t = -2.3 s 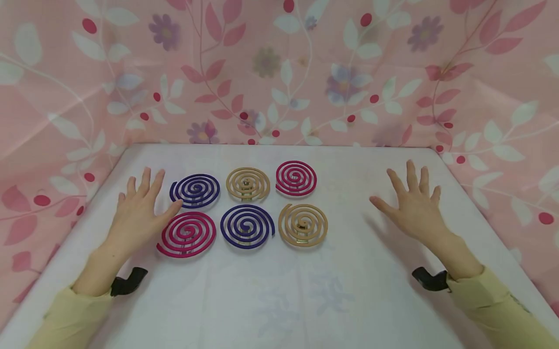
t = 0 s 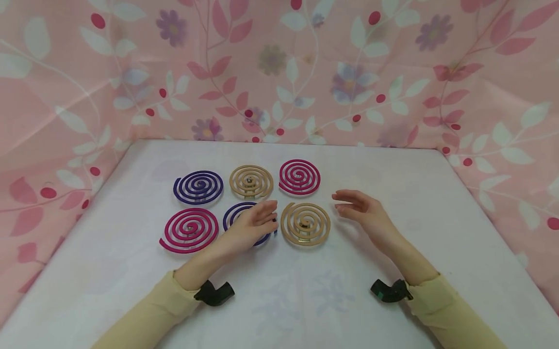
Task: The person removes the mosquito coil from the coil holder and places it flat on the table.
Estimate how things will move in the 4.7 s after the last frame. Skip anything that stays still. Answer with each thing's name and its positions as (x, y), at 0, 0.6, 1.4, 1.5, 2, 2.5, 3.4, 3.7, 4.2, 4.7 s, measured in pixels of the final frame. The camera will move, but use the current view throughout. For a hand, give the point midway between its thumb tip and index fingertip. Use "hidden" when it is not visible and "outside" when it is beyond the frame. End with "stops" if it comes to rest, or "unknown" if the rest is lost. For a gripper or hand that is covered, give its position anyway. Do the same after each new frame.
tan spiral mosquito coil: (306, 224) (306, 224) (305, 224) (305, 224) (305, 223) (306, 222) (319, 205) (328, 202) (340, 190) (350, 171)
left hand: (274, 214) (280, 219) (283, 221) (284, 222) (283, 222) (283, 222) (296, 203) (305, 201) (318, 190) (329, 172)
right hand: (336, 202) (326, 214) (322, 221) (323, 221) (323, 220) (323, 218) (341, 199) (349, 197) (360, 186) (373, 167)

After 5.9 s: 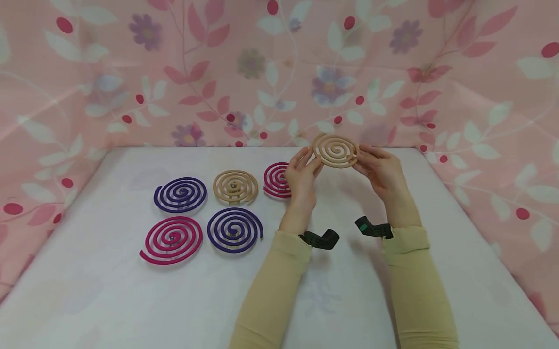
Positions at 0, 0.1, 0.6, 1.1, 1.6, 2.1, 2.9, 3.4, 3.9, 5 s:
tan spiral mosquito coil: (335, 150) (335, 151) (334, 159) (335, 163) (336, 171) (334, 175) (334, 174) (332, 171) stops
left hand: (312, 150) (313, 151) (314, 159) (317, 166) (321, 172) (321, 176) (322, 178) (322, 179) (322, 179) (328, 166)
right hand: (356, 148) (355, 150) (354, 158) (354, 164) (355, 171) (353, 174) (352, 174) (350, 172) (350, 173) (351, 159)

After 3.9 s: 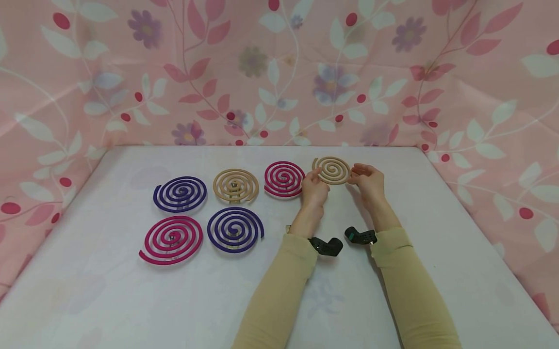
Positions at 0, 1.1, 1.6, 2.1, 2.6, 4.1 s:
left hand: (324, 179) (329, 165) (293, 167) (272, 164) (263, 164) (266, 170)
right hand: (351, 172) (352, 159) (351, 153) (339, 157) (328, 160) (305, 172)

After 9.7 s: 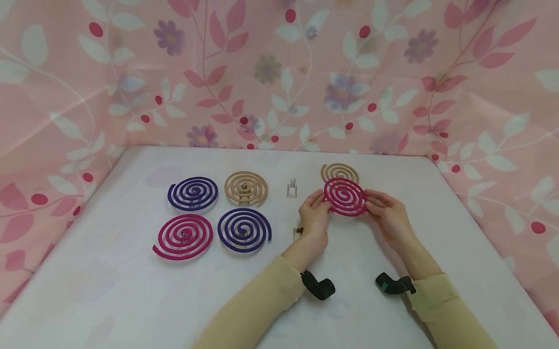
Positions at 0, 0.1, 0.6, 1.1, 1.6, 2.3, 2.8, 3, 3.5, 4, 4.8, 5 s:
magenta spiral mosquito coil: (345, 196) (347, 197) (349, 200) (348, 199) (350, 201) (352, 205) stops
left hand: (326, 196) (327, 196) (330, 200) (331, 201) (332, 201) (330, 201) (331, 201) stops
right hand: (364, 196) (366, 196) (369, 198) stops

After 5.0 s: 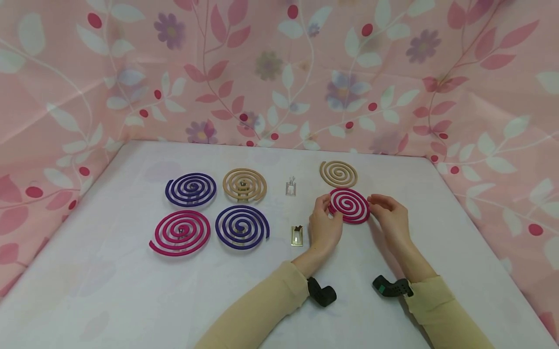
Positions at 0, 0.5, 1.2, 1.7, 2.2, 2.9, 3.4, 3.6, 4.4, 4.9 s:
left hand: (333, 203) (331, 202) (333, 202) (275, 215) (214, 212) (214, 217) (216, 218) (218, 220) (220, 223) (221, 224)
right hand: (371, 200) (370, 199) (373, 198) (355, 193) (299, 185) (271, 205) (266, 212) (265, 215) (263, 220) (261, 224)

